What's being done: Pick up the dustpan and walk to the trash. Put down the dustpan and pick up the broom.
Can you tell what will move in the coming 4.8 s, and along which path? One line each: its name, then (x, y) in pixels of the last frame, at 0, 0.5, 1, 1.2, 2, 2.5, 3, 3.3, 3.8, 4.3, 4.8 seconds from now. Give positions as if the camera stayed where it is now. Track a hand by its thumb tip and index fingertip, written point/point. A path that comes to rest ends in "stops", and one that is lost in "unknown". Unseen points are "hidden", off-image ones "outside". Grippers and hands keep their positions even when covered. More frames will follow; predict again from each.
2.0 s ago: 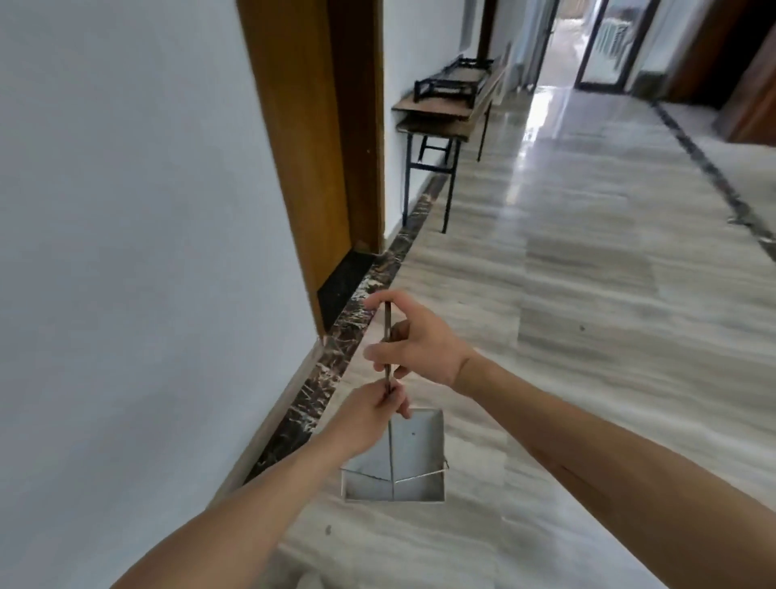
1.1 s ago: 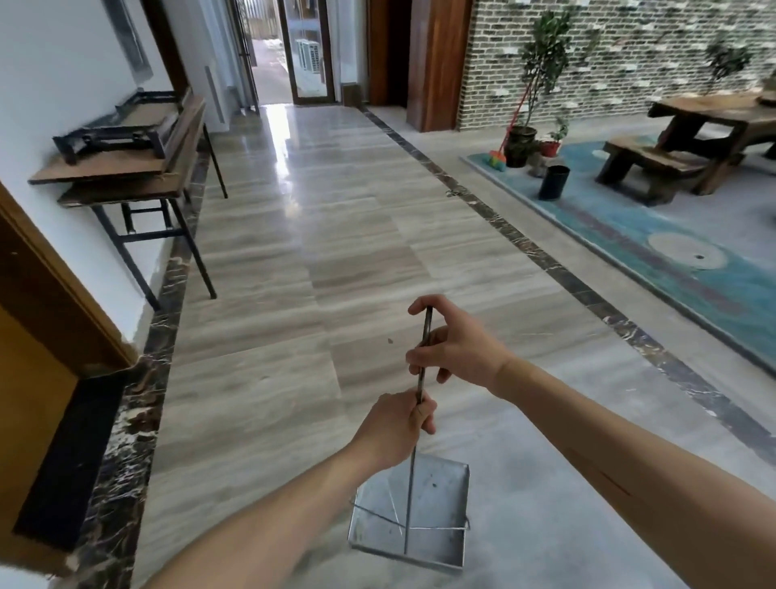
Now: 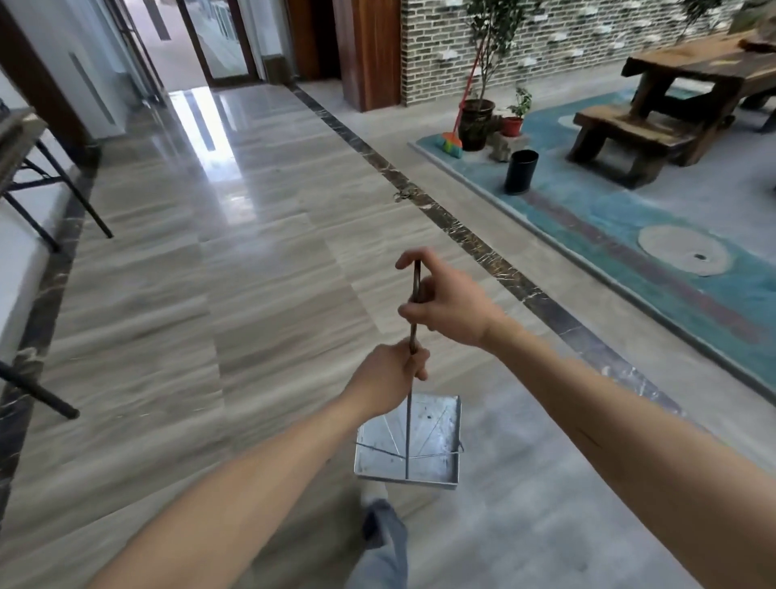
long-handled metal dustpan: (409, 441) (390, 229) (407, 149) (417, 121) (402, 91) (402, 89) (400, 108) (398, 123) (394, 123) (374, 100) hidden
left hand: (423, 348)/(422, 370) (412, 196)/(411, 210) (414, 144)/(413, 153) (416, 125)/(416, 134) (407, 102)/(407, 109) (406, 99)/(405, 101) (399, 123)/(401, 121) (397, 134)/(399, 136) (399, 128)/(398, 135) (361, 88)/(360, 89) (339, 51)/(335, 48)
right hand: (406, 310)/(401, 270) (399, 159)/(395, 136) (406, 115)/(403, 99) (408, 98)/(406, 84) (402, 82)/(403, 79) (400, 86)/(402, 84) (398, 116)/(399, 115) (397, 127)/(398, 128) (395, 128)/(396, 131) (372, 91)/(375, 91) (348, 51)/(350, 46)

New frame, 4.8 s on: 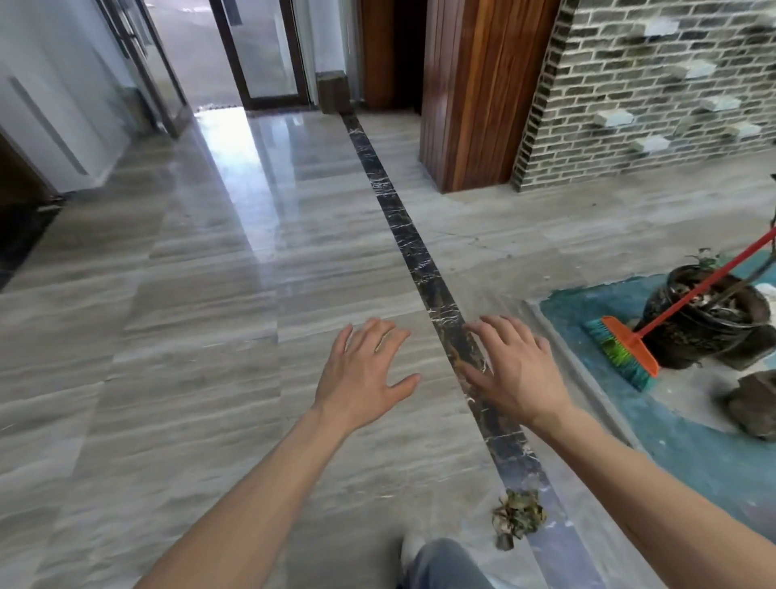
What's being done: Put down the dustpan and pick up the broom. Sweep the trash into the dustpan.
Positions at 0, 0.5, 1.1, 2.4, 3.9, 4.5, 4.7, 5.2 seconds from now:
red broom with green and blue bristles: (703, 285) (703, 285) (703, 285) (703, 285) (689, 263) (633, 264) (598, 273) (537, 311)
left hand: (417, 372)/(404, 328) (472, 207)/(464, 179) (555, 151)/(562, 134) (745, 196)/(769, 192) (732, 171)/(728, 178) (634, 166)/(632, 167) (579, 178)/(579, 178) (479, 208)/(480, 205)
right hand: (462, 363)/(469, 324) (505, 228)/(517, 204) (579, 170)/(598, 152) outside (716, 211)/(745, 211) (649, 204)/(652, 212) (603, 212)/(607, 219) (512, 228)/(521, 233)

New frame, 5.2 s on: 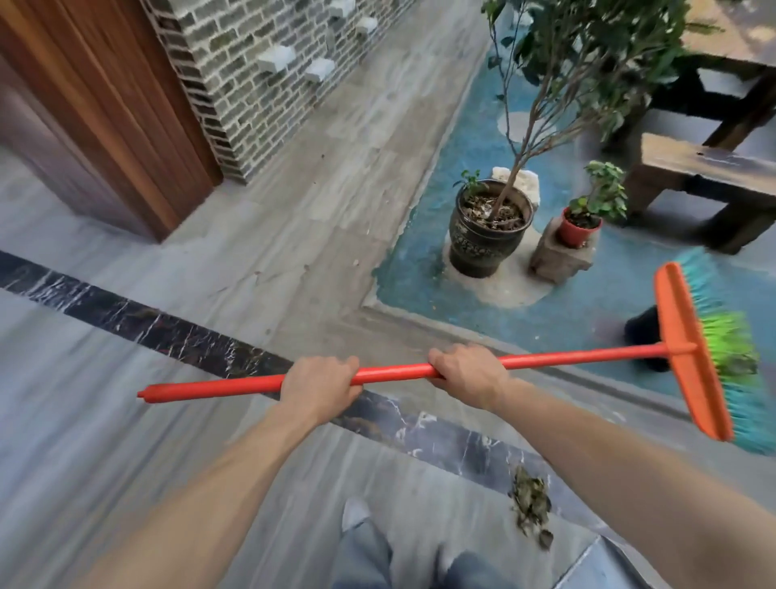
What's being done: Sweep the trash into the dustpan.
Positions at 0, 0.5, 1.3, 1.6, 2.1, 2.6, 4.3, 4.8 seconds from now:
long-handled metal dustpan: (606, 571) (606, 571) (606, 571) (606, 571) (606, 571) outside outside outside
red broom with green and blue bristles: (449, 369) (560, 535) outside outside outside outside outside outside
left hand: (359, 382)/(348, 368) outside outside outside outside outside outside outside
right hand: (426, 374)/(436, 365) (540, 535)/(540, 519) outside outside outside outside outside outside

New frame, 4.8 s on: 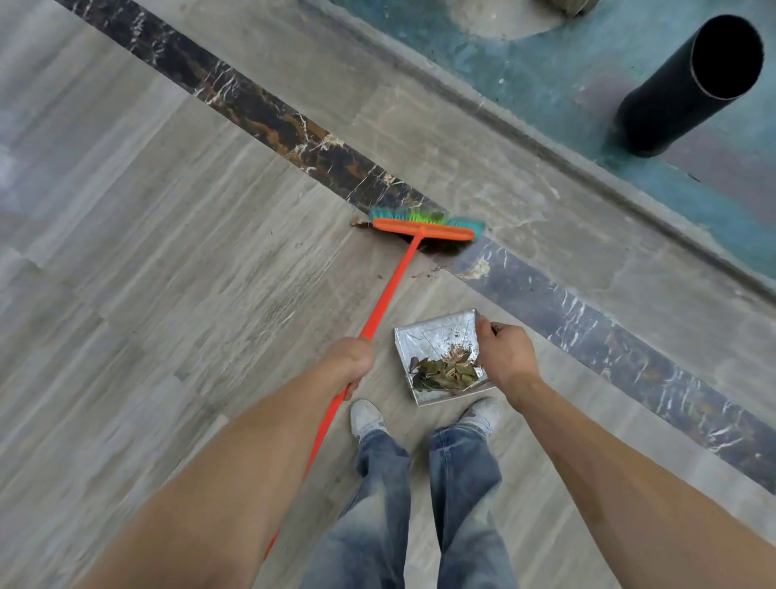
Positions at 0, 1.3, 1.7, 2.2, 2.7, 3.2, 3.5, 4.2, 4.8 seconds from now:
long-handled metal dustpan: (441, 356) (445, 358) (444, 358) (475, 399) (478, 407) (489, 407) (501, 409) (521, 412) (572, 341)
red broom with green and blue bristles: (370, 330) (381, 394) (346, 401) (311, 365) (444, 502) (297, 427) (346, 468) (496, 588) (368, 266)
pile of dry leaves: (444, 372) (444, 372) (444, 372) (521, 458) (567, 470) (575, 491) (605, 506) (765, 582) outside
left hand: (364, 338)/(364, 371) (365, 436)/(362, 472) (278, 471)/(269, 523) (311, 364)/(312, 406) (396, 545)/outside (287, 447)/(283, 487) (353, 489)/(376, 536) outside (355, 275)/(348, 328)
right hand: (483, 314)/(487, 353) (479, 322)/(479, 357) (486, 327)/(486, 361) (537, 386)/(545, 426) (550, 384)/(553, 414) (566, 425)/(580, 462) (571, 429)/(596, 458) (663, 487)/(675, 520) outside

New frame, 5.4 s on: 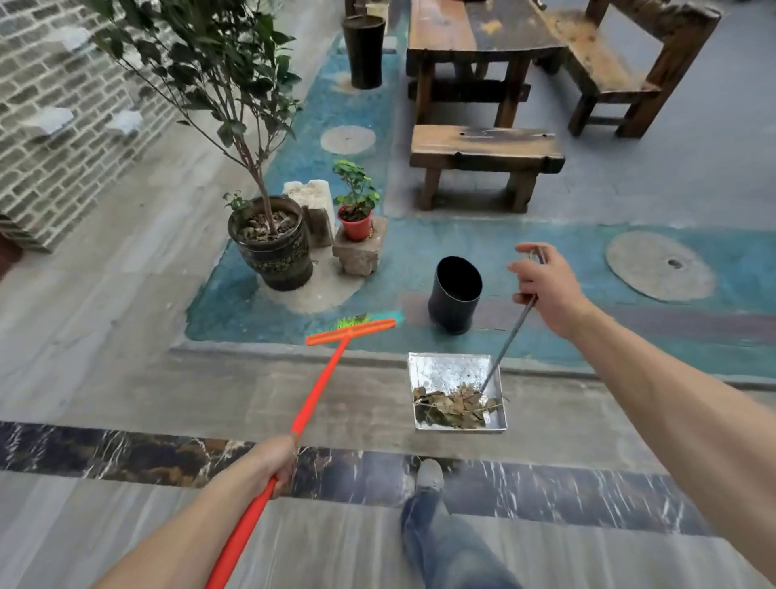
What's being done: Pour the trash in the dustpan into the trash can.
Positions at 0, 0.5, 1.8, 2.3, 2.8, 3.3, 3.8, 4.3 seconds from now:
long-handled metal dustpan: (457, 392) (467, 273) (478, 163) (465, 181) (454, 193) (451, 202) stops
red broom with green and blue bristles: (299, 425) (318, 316) (329, 274) (323, 274) (319, 284) (314, 290) (310, 287) (304, 290)
pile of dry leaves: (453, 408) (464, 277) (487, 159) (465, 187) (461, 200) (445, 224) hidden hidden
left hand: (295, 433)/(290, 460) (306, 329)/(303, 340) (319, 295)/(320, 289) (311, 289)/(310, 284) (306, 300)/(303, 297) (299, 302)/(293, 305) (296, 301)/(290, 301) (289, 306)/(284, 304)
right hand: (512, 266)/(516, 257) (503, 143)/(507, 168) (453, 178)/(466, 189) (432, 232)/(443, 228) (403, 248)/(403, 258) (393, 270)/(394, 281) (396, 272)/(395, 283) (395, 267)/(398, 277)

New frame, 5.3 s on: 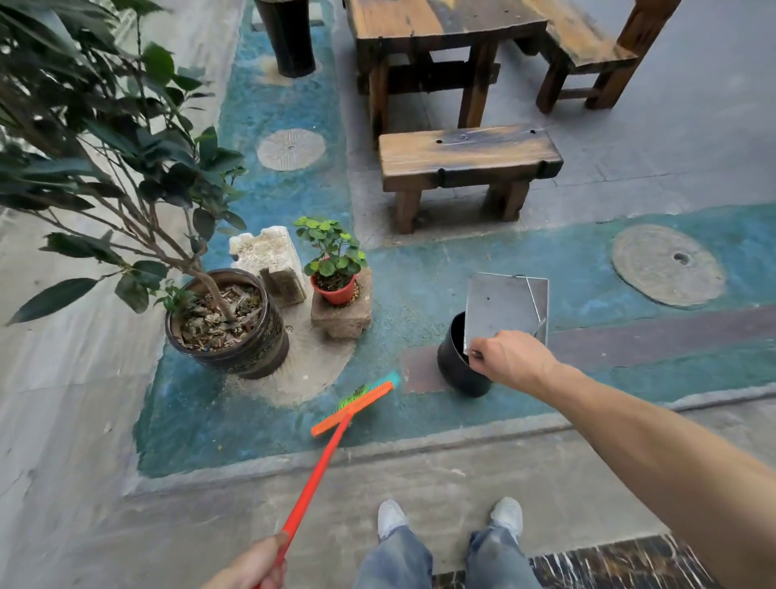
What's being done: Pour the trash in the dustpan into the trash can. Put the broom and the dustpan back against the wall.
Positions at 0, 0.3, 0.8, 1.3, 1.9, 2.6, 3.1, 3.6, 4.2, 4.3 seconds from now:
long-handled metal dustpan: (507, 311) (566, 344) outside outside outside outside hidden hidden hidden hidden
red broom with green and blue bristles: (308, 492) (345, 444) (431, 360) outside outside outside hidden hidden hidden hidden
left hand: (291, 535)/(283, 567) (311, 489)/(315, 522) (346, 259)/(325, 264) outside outside outside unknown
right hand: (473, 347)/(486, 354) (548, 316)/(569, 336) outside outside unknown

